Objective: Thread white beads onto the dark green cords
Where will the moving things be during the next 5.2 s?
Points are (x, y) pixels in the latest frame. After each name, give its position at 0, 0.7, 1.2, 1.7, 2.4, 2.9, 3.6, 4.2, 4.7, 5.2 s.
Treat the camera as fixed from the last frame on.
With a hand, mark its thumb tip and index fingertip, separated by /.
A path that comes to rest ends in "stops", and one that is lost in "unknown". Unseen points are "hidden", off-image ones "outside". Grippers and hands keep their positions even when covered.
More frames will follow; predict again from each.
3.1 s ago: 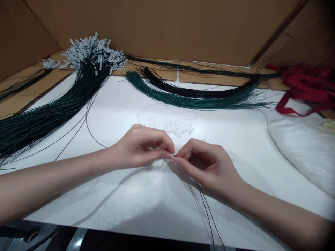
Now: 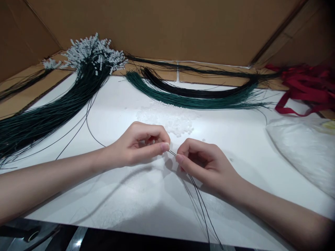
small white bead: hidden hidden hidden hidden hidden (171, 143) (171, 151) (172, 154) stops
left hand: (172, 148)/(165, 153) (173, 153)/(167, 156) (159, 133)/(167, 133) (161, 133)/(166, 133) (163, 133)/(164, 136) (169, 145)/(172, 145) (171, 156)/(174, 149) (171, 158)/(177, 150) (171, 157)/(179, 151) (173, 158)/(180, 153)

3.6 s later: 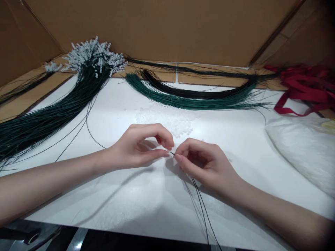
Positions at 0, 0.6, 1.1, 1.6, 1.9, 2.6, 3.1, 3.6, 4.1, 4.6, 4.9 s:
small white bead: (170, 151) (170, 154) (170, 155) (170, 155) (170, 156) (170, 157) stops
left hand: (170, 156)/(172, 149) (169, 158)/(175, 151) (169, 158)/(177, 151) (171, 158)/(178, 153) (173, 160)/(179, 155) (172, 160)/(179, 155) (170, 159)/(180, 157) (171, 163)/(181, 158) (171, 163)/(181, 156) (170, 161)/(182, 146) (172, 162)/(182, 148)
right hand: (177, 158)/(179, 164) (177, 161)/(180, 167) (177, 161)/(180, 167) (177, 162)/(181, 167) (178, 163)/(183, 169) stops

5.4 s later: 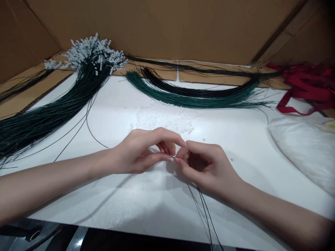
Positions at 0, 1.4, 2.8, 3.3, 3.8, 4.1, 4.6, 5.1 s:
right hand: (179, 164)/(182, 169) (179, 164)/(182, 170) (178, 163)/(182, 169) (178, 162)/(182, 169) (176, 157)/(177, 163) (174, 155)/(179, 159) (172, 160)/(180, 159) (173, 156)/(176, 156)

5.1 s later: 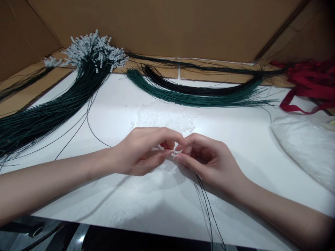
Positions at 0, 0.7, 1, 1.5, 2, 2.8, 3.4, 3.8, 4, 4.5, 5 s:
left hand: (171, 156)/(183, 146) (171, 155)/(181, 147) (172, 156)/(183, 150) (170, 154)/(181, 145) (169, 155)/(181, 148) (164, 129)/(171, 129) (167, 133)/(170, 132) (166, 132)/(167, 134) (166, 131)/(166, 134) (171, 142)/(174, 139) (173, 150)/(176, 146)
right hand: (175, 154)/(178, 155) (177, 156)/(179, 156) (178, 159)/(181, 162) (181, 160)/(179, 160) (174, 160)/(181, 164) (178, 156)/(184, 165) (176, 158)/(183, 167) (176, 157)/(182, 166) (176, 157)/(182, 167) (178, 155)/(181, 163) (179, 155)/(182, 164)

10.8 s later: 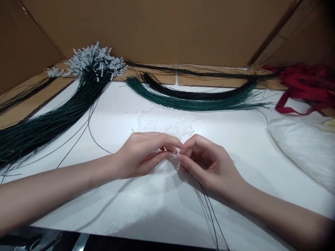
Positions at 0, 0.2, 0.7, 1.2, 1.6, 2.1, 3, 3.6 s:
pair of dark green cords with white beads: (203, 189) (203, 188) (202, 187) (196, 189) (194, 189) (195, 188) (195, 191) (200, 190)
left hand: (173, 156)/(182, 150) (172, 156)/(182, 150) (172, 156)/(182, 149) (169, 156)/(182, 145) (168, 156)/(180, 145) (170, 155)/(181, 145) (168, 161)/(171, 160) (161, 132)/(166, 128)
right hand: (178, 155)/(183, 158) (178, 156)/(182, 157) (178, 157)/(177, 156) (180, 151)/(180, 162) (182, 152)/(184, 165) (186, 169)/(180, 155) (176, 165)/(182, 171) (180, 162)/(184, 168)

